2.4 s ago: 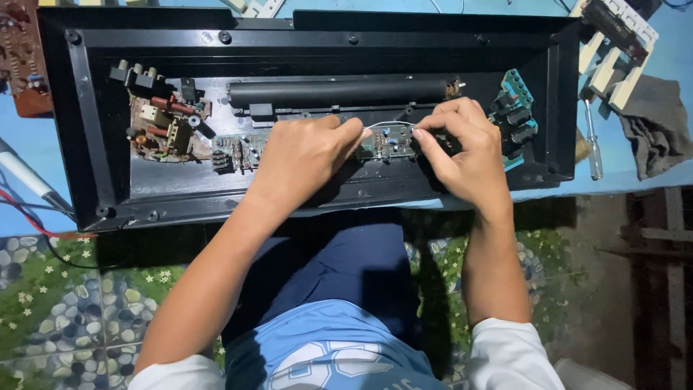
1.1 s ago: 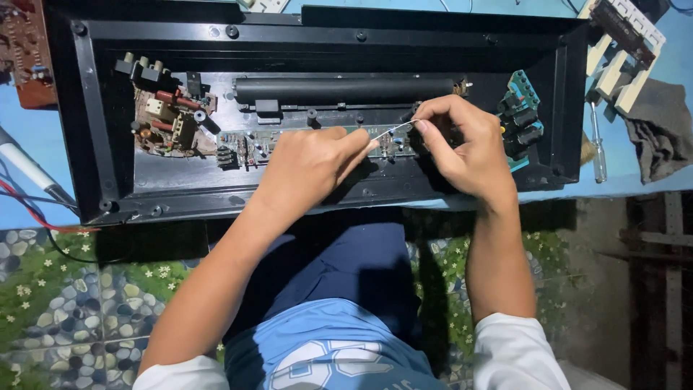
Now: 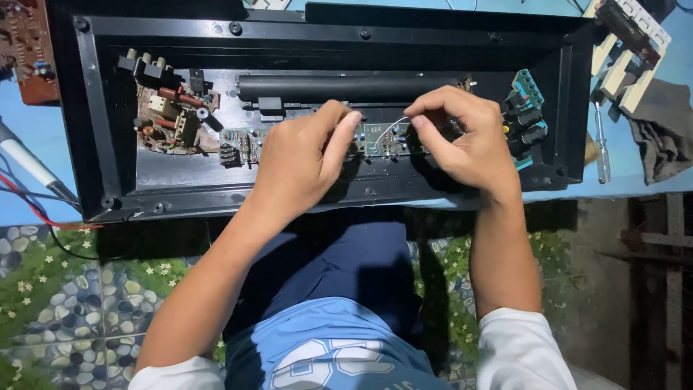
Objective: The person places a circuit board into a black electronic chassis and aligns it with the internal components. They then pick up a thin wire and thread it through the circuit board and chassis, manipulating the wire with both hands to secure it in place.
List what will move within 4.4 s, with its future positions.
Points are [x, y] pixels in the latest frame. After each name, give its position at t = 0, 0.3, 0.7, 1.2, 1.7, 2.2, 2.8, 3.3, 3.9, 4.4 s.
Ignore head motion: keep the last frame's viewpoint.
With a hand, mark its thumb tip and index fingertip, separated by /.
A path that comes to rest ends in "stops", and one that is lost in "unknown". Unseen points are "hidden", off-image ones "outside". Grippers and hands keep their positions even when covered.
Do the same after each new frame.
thin white wire: [389, 128] [388, 116] [357, 112] [350, 124] [367, 116] [371, 141] [387, 134] [384, 129] [399, 99] [405, 93]
left hand: [351, 119]/[349, 131] [379, 128]/[377, 124] [353, 102]/[375, 114] [340, 110]/[361, 114] [331, 109]/[340, 92] [329, 111]/[342, 104] [380, 145]/[374, 114] [363, 141]/[371, 119] [369, 103]/[396, 83] [377, 98]/[400, 83]
right hand: [418, 116]/[411, 117] [406, 110]/[398, 111] [413, 117]/[417, 99] [382, 137]/[377, 136] [404, 123]/[400, 123] [414, 163]/[412, 164] [401, 141]/[400, 131] [383, 147]/[374, 133] [395, 132]/[390, 130] [408, 126]/[402, 120]

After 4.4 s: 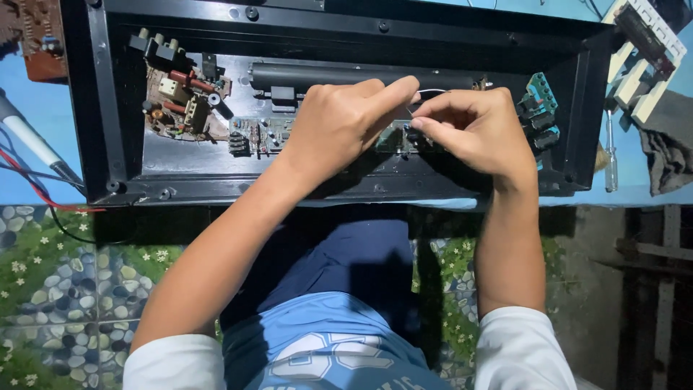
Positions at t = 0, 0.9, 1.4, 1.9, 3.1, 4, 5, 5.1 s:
thin white wire: [422, 91] [423, 70] [419, 56] [390, 72] [446, 76] [420, 128] [403, 196] [406, 205]
left hand: [396, 94]/[420, 80] [411, 78]/[412, 67] [417, 57]/[407, 54] [386, 60]/[392, 62] [424, 91]/[432, 82] [409, 139]/[408, 127] [380, 198]/[382, 198] [382, 203]/[386, 203]
right hand: [422, 124]/[417, 118] [423, 120]/[421, 120] [412, 122]/[413, 115] [409, 118]/[410, 114] [454, 83]/[459, 74] [421, 147]/[432, 123] [420, 208]/[436, 205] [426, 215]/[447, 213]

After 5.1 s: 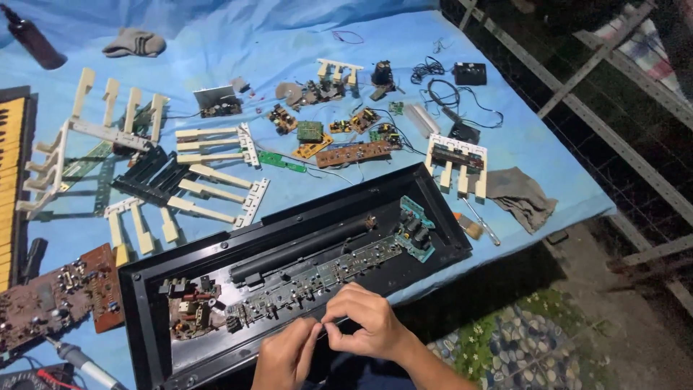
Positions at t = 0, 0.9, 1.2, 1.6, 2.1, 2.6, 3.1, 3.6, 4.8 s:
thin white wire: [323, 326] [343, 334] [332, 346] [309, 328] [279, 304] [247, 279] [214, 281] [229, 277] [269, 310]
left hand: [317, 331]/[319, 330] [339, 361]/[348, 360] [334, 356]/[342, 360] [317, 353]/[319, 344] [283, 309]/[291, 327] [230, 294]/[249, 309] [199, 298]/[220, 307] [208, 290]/[226, 305] [258, 334]/[273, 335]
right hand: [329, 327]/[330, 321] [346, 329]/[351, 320] [330, 342]/[339, 327] [347, 304]/[349, 304] [362, 295]/[359, 289] [350, 291]/[344, 290] [322, 343]/[320, 345] [289, 289]/[284, 276] [283, 320]/[282, 307]

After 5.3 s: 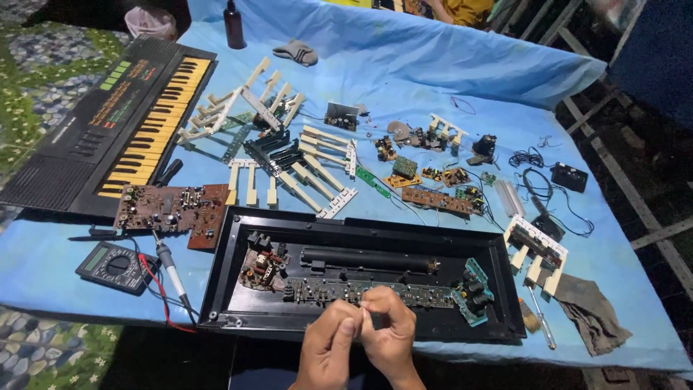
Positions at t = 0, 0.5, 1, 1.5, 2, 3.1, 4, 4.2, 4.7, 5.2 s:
thin white wire: [362, 307] [345, 276] [329, 247] [334, 250] [338, 255] [357, 270] [382, 300] [380, 301] [370, 323] [380, 311]
left hand: [356, 326]/[361, 336] [317, 329]/[323, 346] [305, 247]/[316, 261] [304, 249]/[316, 264] [308, 252]/[318, 268] [332, 264]/[340, 285] [370, 298]/[374, 301] [369, 303]/[373, 303] [375, 309]/[377, 302] [372, 311]/[379, 307]
right hand: [354, 316]/[364, 312] [402, 313]/[406, 310] [379, 316]/[382, 316] [369, 270]/[372, 253] [357, 260]/[358, 256] [380, 264]/[371, 278] [401, 313]/[397, 295] [388, 324]/[387, 309] [386, 311]/[383, 309] [388, 311]/[384, 308]

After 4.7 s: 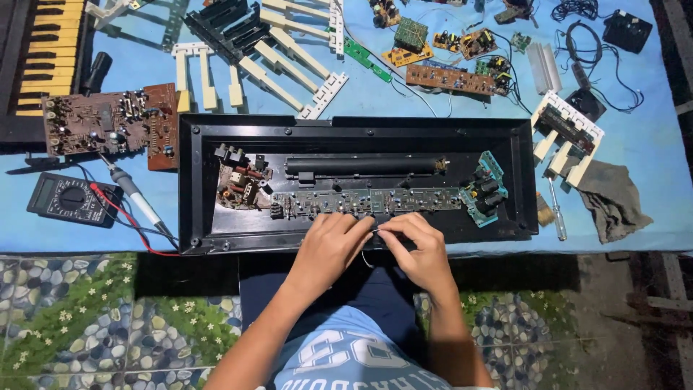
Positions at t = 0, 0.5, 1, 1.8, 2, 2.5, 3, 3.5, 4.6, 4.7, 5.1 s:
thin white wire: [365, 247] [376, 233] [380, 235] [385, 229] [379, 216] hidden hidden hidden hidden hidden hidden
left hand: [371, 232]/[372, 222] [367, 234]/[375, 228] [365, 237]/[376, 226] [379, 235]/[381, 229] [369, 223]/[376, 219] [376, 196]/[387, 194] [378, 197]/[382, 196] [378, 199]/[379, 199] [381, 204]/[383, 202] stops
right hand: [383, 232]/[380, 230] [385, 232]/[381, 230] [390, 235]/[386, 233] [391, 231]/[389, 228] [402, 225]/[400, 220] [416, 218]/[413, 213] [416, 214]/[413, 209] [415, 209]/[412, 204] [412, 213]/[411, 207] stops

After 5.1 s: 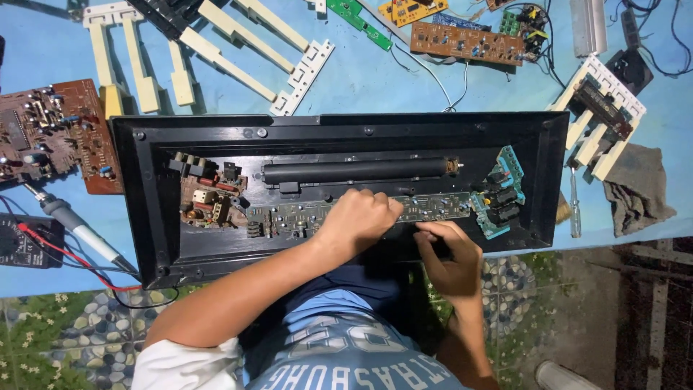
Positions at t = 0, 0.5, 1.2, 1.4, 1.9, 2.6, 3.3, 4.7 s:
thin white wire: hidden hidden [408, 241] [409, 246] [406, 259] stops
left hand: [381, 207]/[382, 204] [388, 217]/[391, 217] [389, 241]/[394, 239] [390, 247]/[393, 244] [390, 259]/[388, 260] [393, 263]/[394, 261] [390, 265]/[388, 265] [389, 267]/[388, 266]
right hand: [417, 231]/[416, 224] [415, 224]/[419, 215] [415, 240]/[416, 239] [413, 249]/[415, 245] [417, 253]/[414, 252] [431, 251]/[415, 270] [412, 253]/[416, 253] [404, 258]/[415, 252]

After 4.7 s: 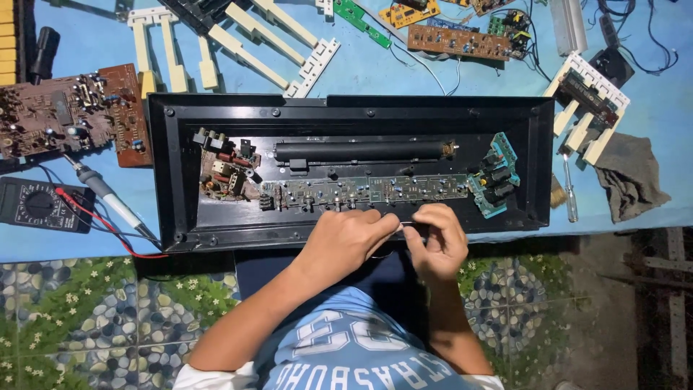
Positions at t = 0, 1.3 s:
right hand: [405, 224]/[416, 218] [438, 216]/[420, 243]

